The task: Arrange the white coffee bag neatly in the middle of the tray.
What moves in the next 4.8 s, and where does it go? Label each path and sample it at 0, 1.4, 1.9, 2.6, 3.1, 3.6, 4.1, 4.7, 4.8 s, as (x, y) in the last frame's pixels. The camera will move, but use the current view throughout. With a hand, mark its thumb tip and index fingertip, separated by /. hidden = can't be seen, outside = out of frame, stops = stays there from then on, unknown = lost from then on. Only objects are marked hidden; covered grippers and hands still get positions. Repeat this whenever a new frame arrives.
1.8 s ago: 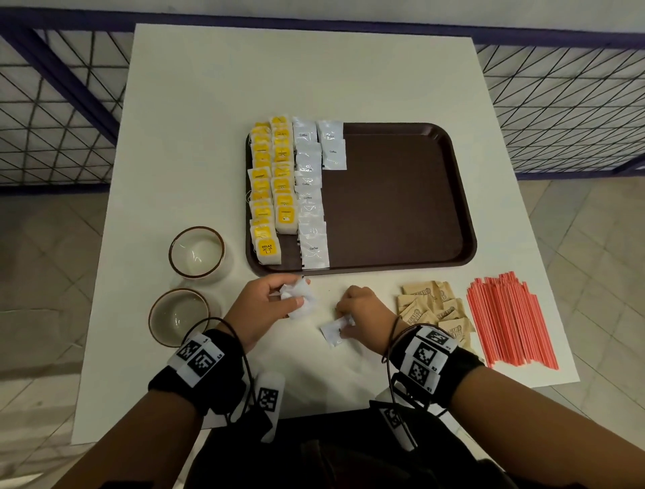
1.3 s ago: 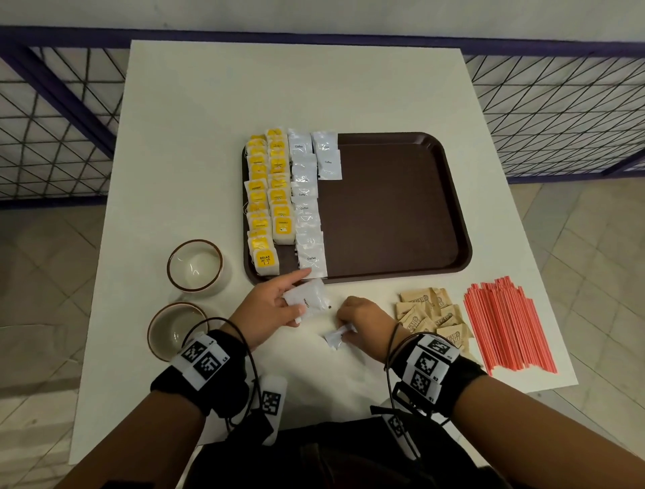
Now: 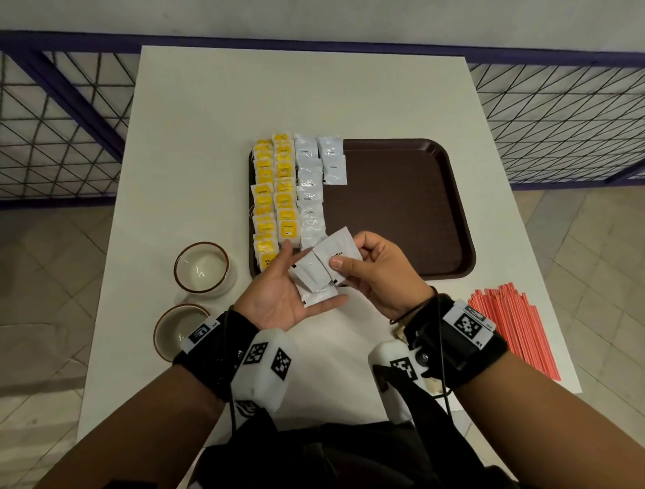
bunch of white coffee packets: (321, 267) (312, 260) (335, 228) (343, 178) (338, 186) (336, 190) (336, 191) stops
left hand: (291, 238)/(328, 245) (322, 250)/(331, 239) (325, 204)/(338, 203) (330, 157)/(340, 158) (331, 151)/(342, 156) (332, 145)/(342, 153) (333, 168)/(339, 166) stops
right hand: (332, 263)/(348, 257) (325, 266)/(349, 270) (343, 226)/(339, 221) (352, 177)/(354, 178) (351, 184)/(349, 182) (351, 190)/(355, 180) (332, 194)/(351, 197) (340, 201)/(358, 202) (342, 201)/(358, 203)

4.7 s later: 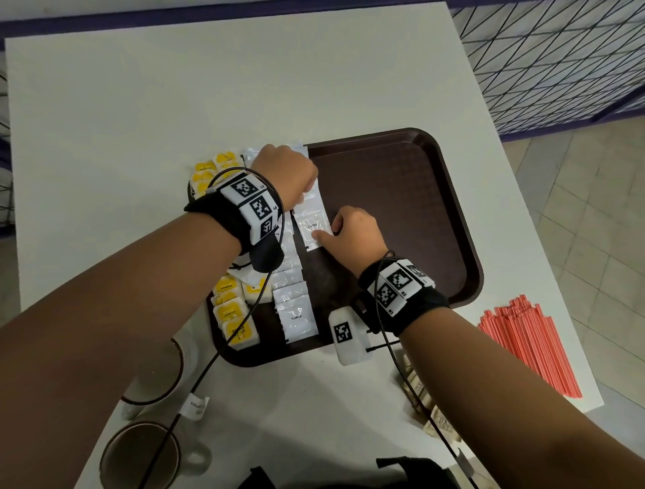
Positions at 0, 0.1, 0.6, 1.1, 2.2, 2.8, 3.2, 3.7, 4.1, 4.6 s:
left hand: (300, 190)/(303, 188) (301, 191)/(303, 187) (301, 190)/(304, 188) (290, 172)/(300, 172) (273, 255)/(278, 247) (270, 242)/(279, 232) (274, 195)/(286, 162) (274, 190)/(287, 158) (285, 231)/(296, 203) (292, 239)/(304, 205)
right hand: (315, 231)/(337, 230) (317, 231)/(337, 231) (306, 251)/(308, 222) (317, 243)/(320, 220) (318, 204)/(311, 172) (321, 195)/(312, 163) (326, 198)/(317, 164) (325, 195)/(313, 162) (338, 207)/(328, 184) (336, 219)/(320, 197)

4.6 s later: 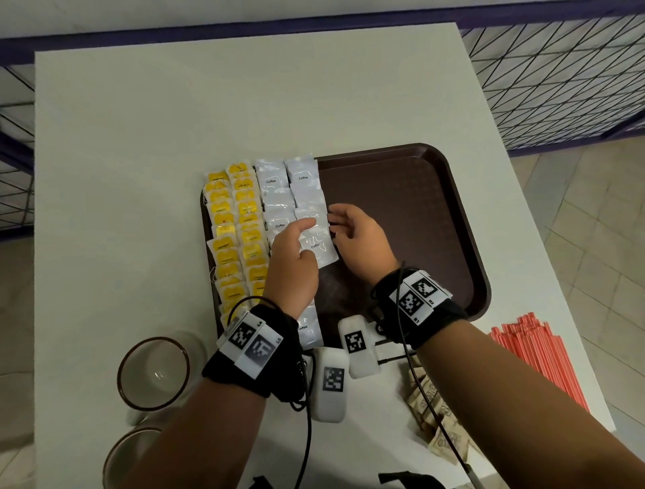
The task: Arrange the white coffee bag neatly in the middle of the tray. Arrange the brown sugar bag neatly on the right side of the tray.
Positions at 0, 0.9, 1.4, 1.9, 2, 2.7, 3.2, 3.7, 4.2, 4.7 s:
bunch of brown sugar packets: (425, 400) (425, 400) (425, 400) (466, 423) (469, 426) (464, 417) (459, 416) (468, 397) (529, 393) (463, 468)
left hand: (300, 250)/(313, 217) (300, 240)/(310, 204) (313, 298)/(334, 283) (421, 420)/(404, 365) (445, 422)/(414, 348) (415, 379)/(405, 349) (392, 360)/(382, 343) (393, 357)/(387, 348) (368, 353)/(372, 352) (367, 332)/(367, 336)
right hand: (344, 231)/(329, 209) (344, 234)/(326, 208) (388, 280)/(374, 259) (453, 409)/(444, 339) (447, 409)/(434, 335) (427, 365)/(417, 355) (414, 338)/(419, 337) (416, 323)/(424, 317) (452, 308)/(452, 298) (404, 347)/(411, 338)

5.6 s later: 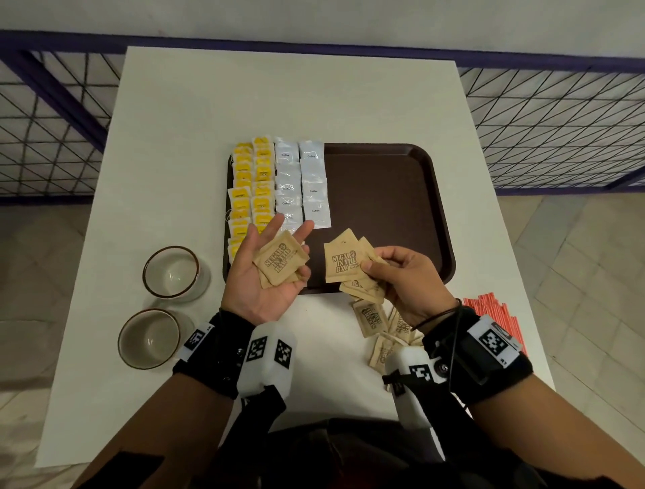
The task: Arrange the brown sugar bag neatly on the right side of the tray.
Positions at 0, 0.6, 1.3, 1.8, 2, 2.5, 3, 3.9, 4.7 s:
bunch of brown sugar packets: (352, 264) (333, 266) (333, 279) (334, 281) (324, 288) (281, 268) (313, 279) (308, 272) (312, 290)
left hand: (261, 220)/(288, 215) (321, 263)/(311, 272) (329, 266)/(325, 264) (302, 268)/(305, 237) (330, 273)/(323, 265) (276, 255)/(273, 242) (299, 256)/(315, 246) (295, 244)/(302, 238) (291, 241)/(337, 251)
right hand: (363, 267)/(365, 260) (351, 265)/(355, 257) (342, 276)/(345, 262) (344, 281)/(350, 261) (323, 292)/(330, 267) (364, 274)/(363, 252) (327, 267)/(329, 252) (304, 288)/(309, 250) (319, 313)/(295, 260)

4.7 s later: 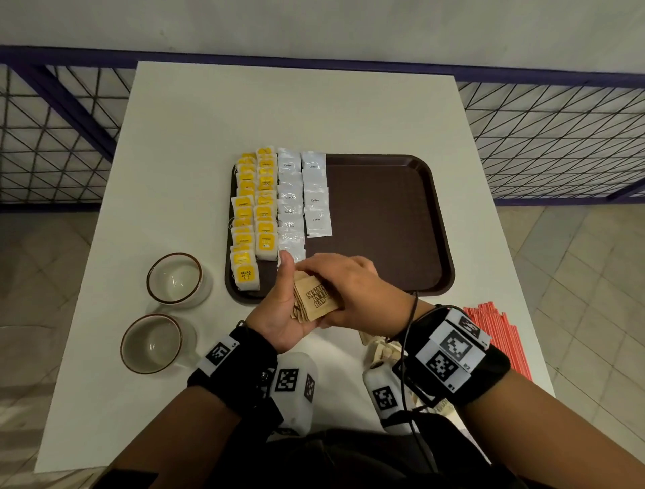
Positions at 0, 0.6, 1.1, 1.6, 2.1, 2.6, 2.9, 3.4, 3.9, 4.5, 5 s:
bunch of brown sugar packets: (312, 296) (310, 304) (295, 282) (335, 259) (354, 193) (349, 166) (348, 166) (353, 164) (355, 160) (347, 170) (346, 173)
left hand: (292, 248)/(337, 259) (314, 270)/(319, 250) (311, 272)/(298, 239) (316, 237)/(324, 231) (335, 182)/(340, 179) (334, 149)/(334, 151) (332, 146)/(330, 150) (339, 140)/(343, 142) (335, 139)/(345, 140) (328, 138)/(334, 146) (328, 139)/(335, 145)
right hand: (319, 320)/(296, 267) (296, 325)/(299, 279) (322, 282)/(334, 244) (337, 261)/(325, 249) (356, 194)/(351, 190) (351, 166)/(348, 167) (348, 166)/(349, 163) (355, 166)/(359, 162) (356, 168)/(359, 162) (353, 175)/(354, 172) (353, 180)/(360, 175)

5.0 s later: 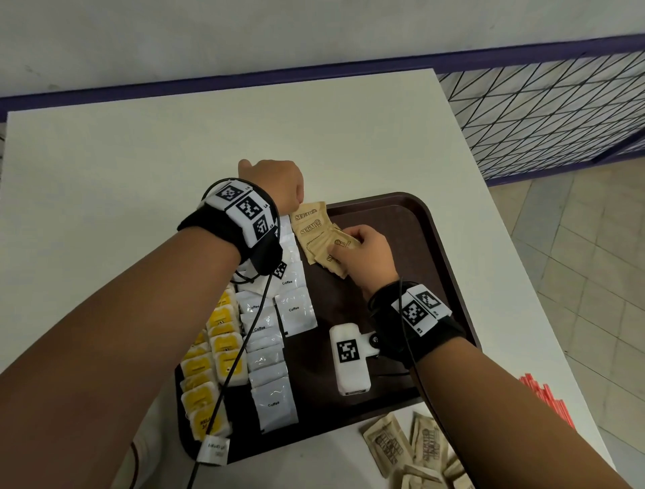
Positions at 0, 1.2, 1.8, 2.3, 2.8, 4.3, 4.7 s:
bunch of brown sugar packets: (321, 237) (331, 258) (333, 265) (331, 266) hidden hidden (324, 260)
left hand: (289, 195)/(301, 201) (310, 238)/(320, 240) (324, 252)/(332, 252) (326, 258)/(338, 259) unknown
right hand: (332, 245)/(339, 235) (342, 262)/(351, 259) (349, 274)/(357, 274) (353, 283)/(353, 287) unknown

